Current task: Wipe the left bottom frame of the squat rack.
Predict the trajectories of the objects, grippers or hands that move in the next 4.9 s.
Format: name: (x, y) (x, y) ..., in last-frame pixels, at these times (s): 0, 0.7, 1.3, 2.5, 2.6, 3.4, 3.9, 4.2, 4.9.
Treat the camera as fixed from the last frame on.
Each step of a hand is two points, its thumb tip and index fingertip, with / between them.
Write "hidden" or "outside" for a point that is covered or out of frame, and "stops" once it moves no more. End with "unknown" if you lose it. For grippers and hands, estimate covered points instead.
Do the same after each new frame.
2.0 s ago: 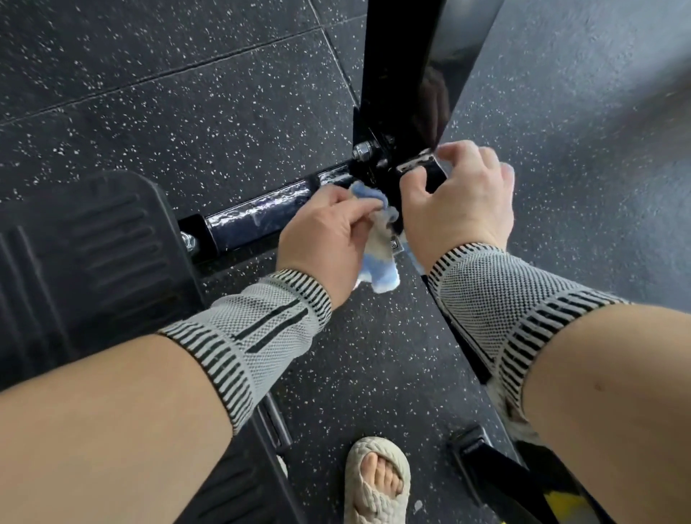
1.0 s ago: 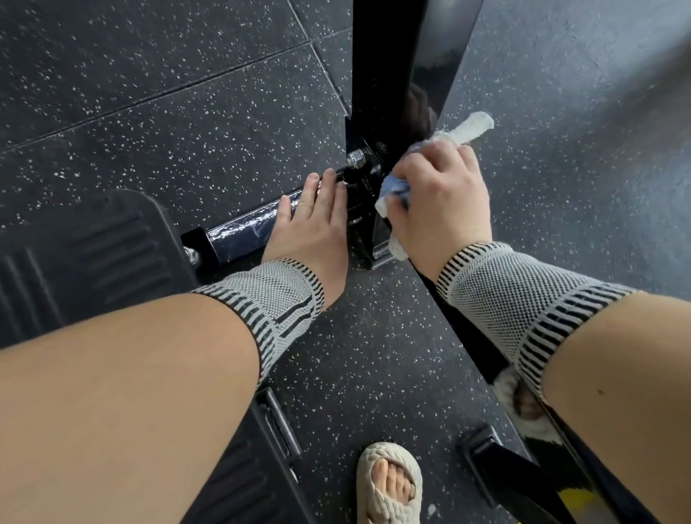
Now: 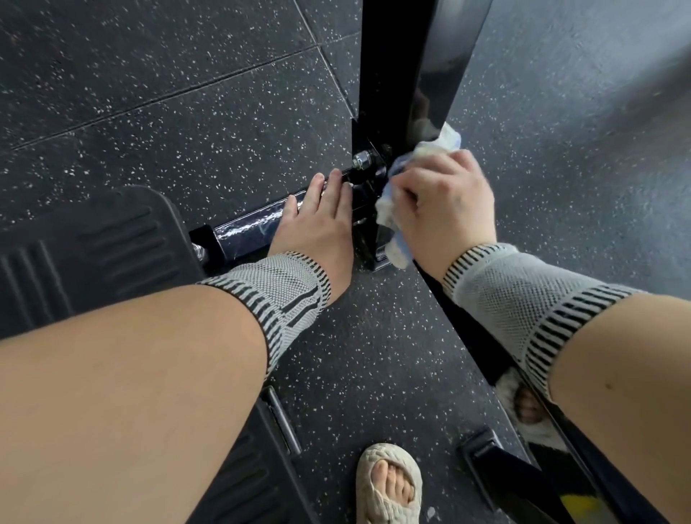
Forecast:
blue and white striped cloth: (410, 178) (410, 172) (426, 165) (419, 177) (426, 174) (376, 164) (388, 351) (413, 442) (665, 517)
left hand: (336, 235)/(343, 172) (335, 236)/(344, 172) (341, 236)/(345, 171) (341, 249)/(354, 182) (342, 250)/(354, 182) (327, 217)/(348, 204) (411, 316)/(407, 330) (453, 414)/(439, 408) (659, 499)/(666, 512)
right hand: (399, 178)/(397, 190) (404, 194)/(401, 190) (399, 168)/(399, 180) (414, 156)/(425, 151) (447, 152)/(461, 146) (380, 228)/(374, 219) (422, 336)/(414, 333) (424, 429)/(415, 410) outside

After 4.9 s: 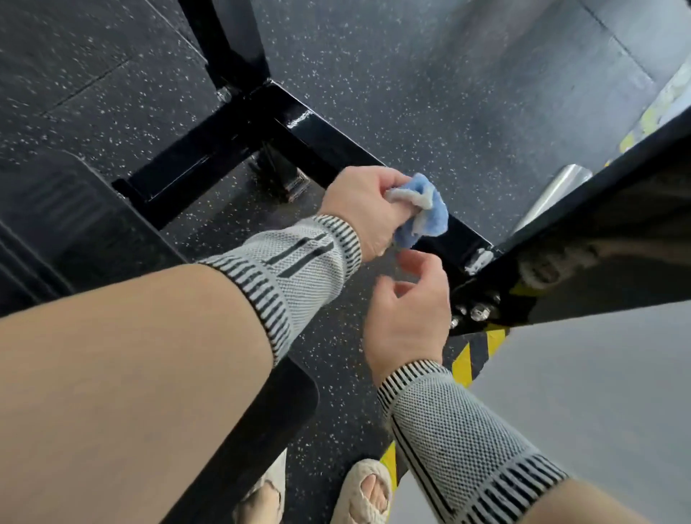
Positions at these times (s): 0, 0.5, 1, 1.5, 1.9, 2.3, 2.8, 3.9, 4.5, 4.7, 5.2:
blue and white striped cloth: (421, 210) (472, 243) (470, 252) (476, 245) (465, 257) (460, 249) (455, 238) (450, 226) (433, 223) (426, 225) (433, 222)
left hand: (417, 203)/(419, 205) (475, 239)/(483, 227) (469, 268)/(485, 254) (465, 262)/(480, 261) (447, 259)/(470, 244) (438, 266)/(481, 246) (394, 255)/(459, 206) (377, 253)/(441, 200) (328, 227)/(366, 169) (321, 219)/(365, 166) (324, 217)/(365, 164)
right hand: (385, 270)/(394, 250) (465, 317)/(462, 298) (456, 312)/(463, 271) (458, 303)/(465, 267) (442, 317)/(444, 288) (435, 281)/(468, 233) (416, 282)/(486, 231) (405, 251)/(466, 210) (391, 246)/(450, 198) (386, 247)/(458, 207) (406, 229)/(475, 197)

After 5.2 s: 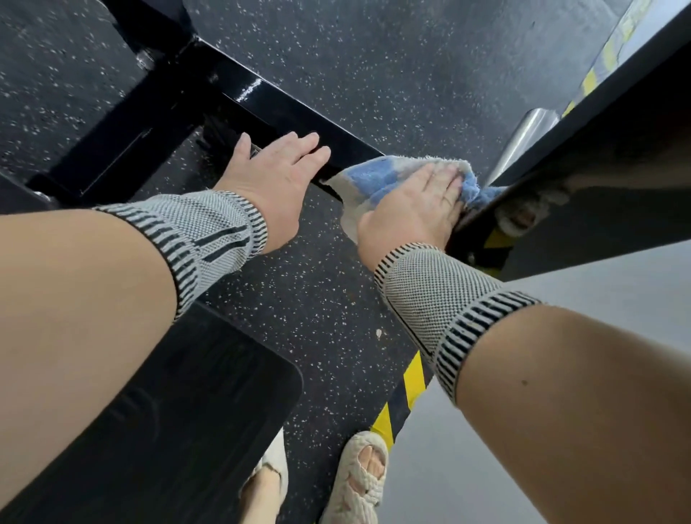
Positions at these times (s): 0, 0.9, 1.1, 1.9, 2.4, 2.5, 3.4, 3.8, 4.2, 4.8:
blue and white striped cloth: (399, 186) (414, 201) (435, 213) (439, 230) (436, 244) (442, 230) (464, 182) (423, 314) (456, 523) hidden
left hand: (282, 194)/(319, 129) (354, 206)/(392, 179) (407, 217)/(444, 181) (399, 233)/(456, 178) (422, 248)/(459, 196) (421, 236)/(469, 183) (440, 195)/(449, 171) (405, 311)/(423, 280) outside/(459, 454) unknown
right hand: (372, 197)/(440, 154) (382, 240)/(411, 185) (414, 250)/(420, 214) (473, 319)/(526, 275) (436, 296)/(543, 268) (435, 299)/(542, 267) (443, 306)/(544, 265) (469, 325)/(545, 268) outside/(496, 430) unknown

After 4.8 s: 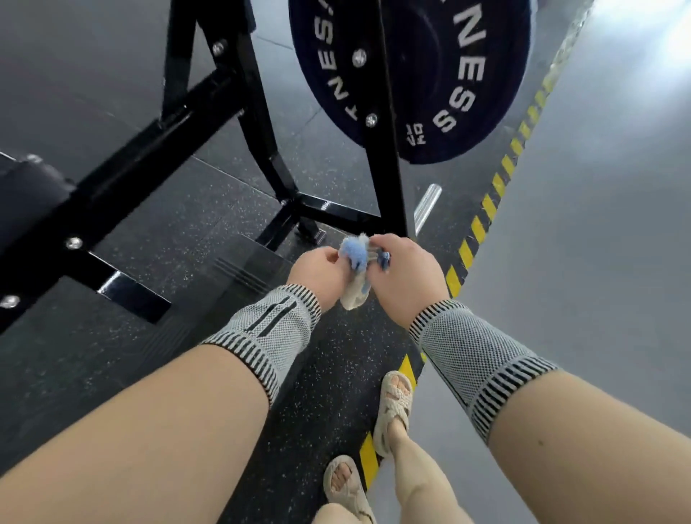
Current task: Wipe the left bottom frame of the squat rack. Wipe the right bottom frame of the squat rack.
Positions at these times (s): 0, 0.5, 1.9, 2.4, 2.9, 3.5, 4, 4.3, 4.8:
blue and white striped cloth: (358, 266) (485, 129) outside outside outside outside outside outside outside
left hand: (348, 254)/(351, 272) (450, 96)/(464, 87) outside outside outside outside outside outside outside
right hand: (374, 257)/(368, 235) (548, 112)/(534, 108) outside outside outside outside outside outside outside

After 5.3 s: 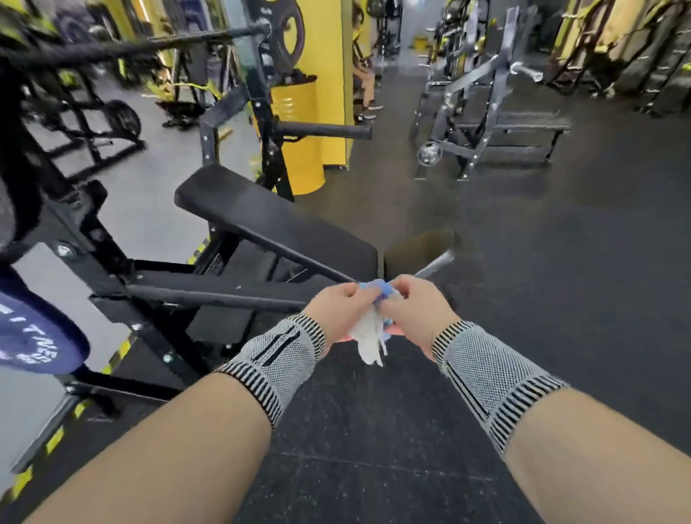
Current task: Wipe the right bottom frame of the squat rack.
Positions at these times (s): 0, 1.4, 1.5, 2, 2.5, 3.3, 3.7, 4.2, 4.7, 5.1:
blue and white striped cloth: (371, 321) (212, 292) (183, 289) (153, 284) (291, 295) (299, 298) (234, 282) (213, 256) (177, 286) (198, 276)
left hand: (386, 292)/(386, 306) (197, 308)/(194, 311) (170, 304)/(171, 303) (137, 293)/(132, 291) (274, 300)/(271, 299) (287, 313)/(287, 308) (221, 291)/(224, 285) (186, 262)/(182, 257) (209, 292)/(181, 293) (209, 293)/(188, 298)
right hand: (379, 308)/(380, 304) (214, 275)/(224, 275) (186, 271)/(194, 272) (156, 270)/(162, 271) (296, 288)/(297, 285) (308, 302)/(299, 300) (238, 278)/(233, 286) (210, 248)/(204, 250) (190, 281)/(178, 286) (205, 271)/(200, 275)

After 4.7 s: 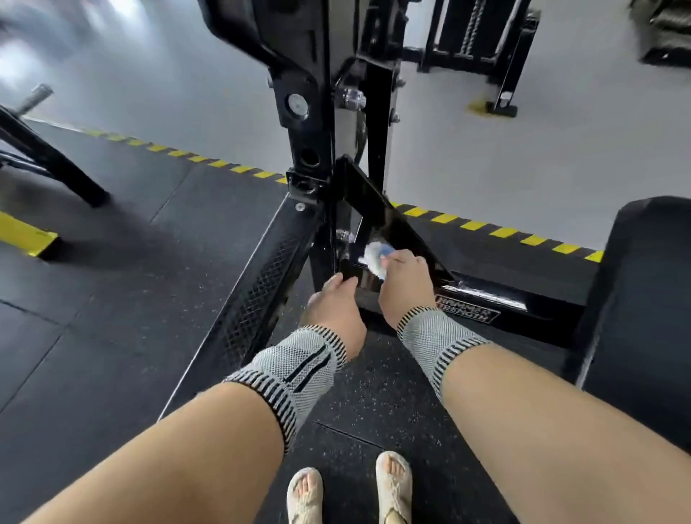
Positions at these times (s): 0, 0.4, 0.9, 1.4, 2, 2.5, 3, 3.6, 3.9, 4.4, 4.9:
blue and white striped cloth: (378, 259) (426, 286) (441, 295) (411, 293) (355, 239) (368, 324) (373, 364) (356, 315) (359, 366) (392, 445) outside
left hand: (341, 314)/(351, 269) (369, 312)/(372, 279) (357, 323)/(366, 282) (340, 318)/(349, 273) (328, 313)/(324, 266) (340, 344)/(342, 306) (346, 371)/(358, 338) (331, 345)/(347, 322) (347, 364)/(361, 340) (380, 435)/(390, 432) outside
right hand: (387, 278)/(385, 260) (436, 296)/(434, 288) (447, 303)/(450, 290) (425, 294)/(422, 286) (347, 262)/(350, 240) (370, 346)/(359, 330) (377, 364)/(375, 357) (359, 321)/(357, 307) (365, 367)/(365, 353) (391, 449)/(395, 436) outside

